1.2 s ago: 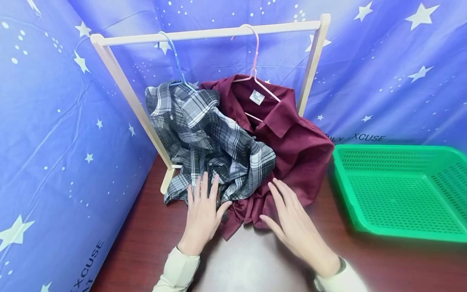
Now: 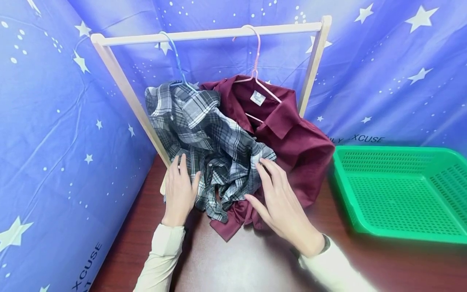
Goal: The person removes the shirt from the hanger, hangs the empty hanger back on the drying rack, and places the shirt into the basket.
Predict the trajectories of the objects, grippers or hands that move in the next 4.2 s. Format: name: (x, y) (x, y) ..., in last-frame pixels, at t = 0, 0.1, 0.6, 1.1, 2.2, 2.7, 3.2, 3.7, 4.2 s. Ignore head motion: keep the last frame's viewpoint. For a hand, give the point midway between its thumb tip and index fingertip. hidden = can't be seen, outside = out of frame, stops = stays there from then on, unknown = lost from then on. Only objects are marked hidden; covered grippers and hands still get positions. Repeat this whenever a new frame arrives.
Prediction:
left hand: (196, 163) (193, 161) (177, 151) (163, 144) (157, 134) (158, 137) stops
right hand: (257, 179) (256, 177) (255, 161) (252, 150) (241, 143) (238, 134) (233, 136) (233, 135) (237, 131)

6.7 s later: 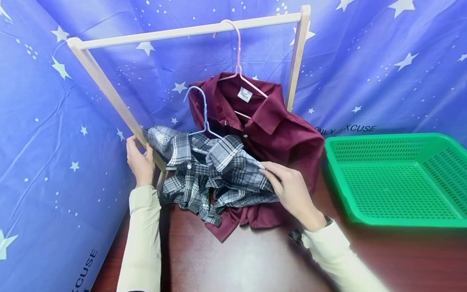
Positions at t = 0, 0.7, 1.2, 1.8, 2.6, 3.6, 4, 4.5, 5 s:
gray plaid shirt: (210, 172) (214, 178) (216, 180) stops
blue wire hanger: (207, 140) (216, 153) (221, 162) (222, 163) (221, 168) (212, 170) stops
left hand: (148, 140) (147, 143) (147, 140) (152, 146) (193, 171) (212, 168) stops
right hand: (266, 169) (278, 179) (284, 185) (286, 186) (287, 188) (277, 188) (275, 190) (258, 176) (249, 181)

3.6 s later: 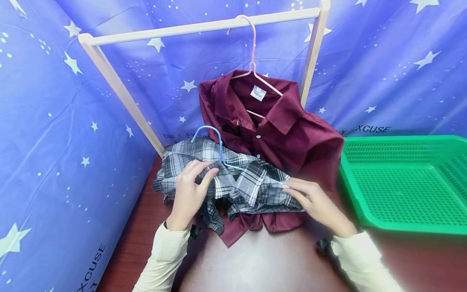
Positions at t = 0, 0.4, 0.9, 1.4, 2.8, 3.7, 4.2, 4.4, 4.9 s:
blue wire hanger: (221, 169) (221, 170) (221, 170) (220, 169) (209, 163) (208, 162) stops
left hand: (222, 167) (224, 168) (224, 167) (222, 166) (207, 158) (204, 155) stops
right hand: (288, 189) (286, 191) (269, 176) (260, 182) (284, 191) (289, 201) (290, 202) (287, 209) (288, 207)

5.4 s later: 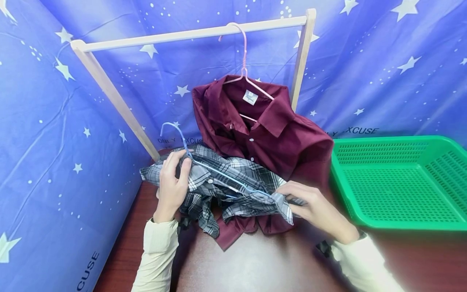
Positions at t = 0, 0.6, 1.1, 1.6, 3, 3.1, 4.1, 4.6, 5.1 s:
blue wire hanger: (195, 168) (191, 168) (190, 169) (189, 170) (195, 170) (195, 170) (207, 173) (214, 173) (221, 172)
left hand: (195, 155) (194, 154) (191, 153) (190, 155) (197, 156) (197, 156) (191, 159) (189, 161) (185, 161)
right hand: (286, 202) (286, 205) (287, 207) (288, 206) (259, 185) (260, 185) (277, 182) (285, 181) (293, 181)

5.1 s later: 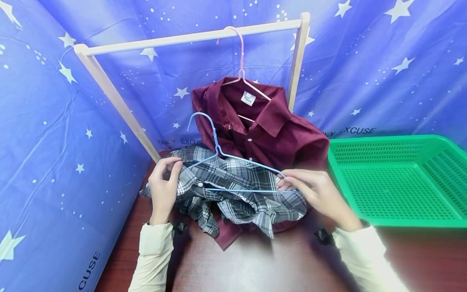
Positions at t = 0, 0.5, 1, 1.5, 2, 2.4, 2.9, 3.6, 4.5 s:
blue wire hanger: (220, 171) (227, 170) (234, 167) (236, 165) (238, 165) (240, 166) (247, 157) (243, 159) (242, 160)
left hand: (184, 161) (181, 161) (180, 161) (177, 161) (177, 161) (175, 163) (177, 164) (188, 170) (156, 153)
right hand: (291, 180) (298, 178) (306, 176) (308, 175) (312, 175) (314, 176) (320, 171) (315, 173) (313, 174)

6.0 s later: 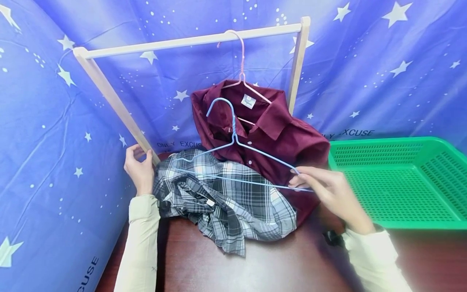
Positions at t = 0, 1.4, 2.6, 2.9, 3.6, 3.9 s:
blue wire hanger: (235, 161) (222, 109) (209, 111) (212, 112) (211, 115) (211, 115)
right hand: (304, 177) (283, 140) (263, 137) (260, 141) (247, 168) (243, 177)

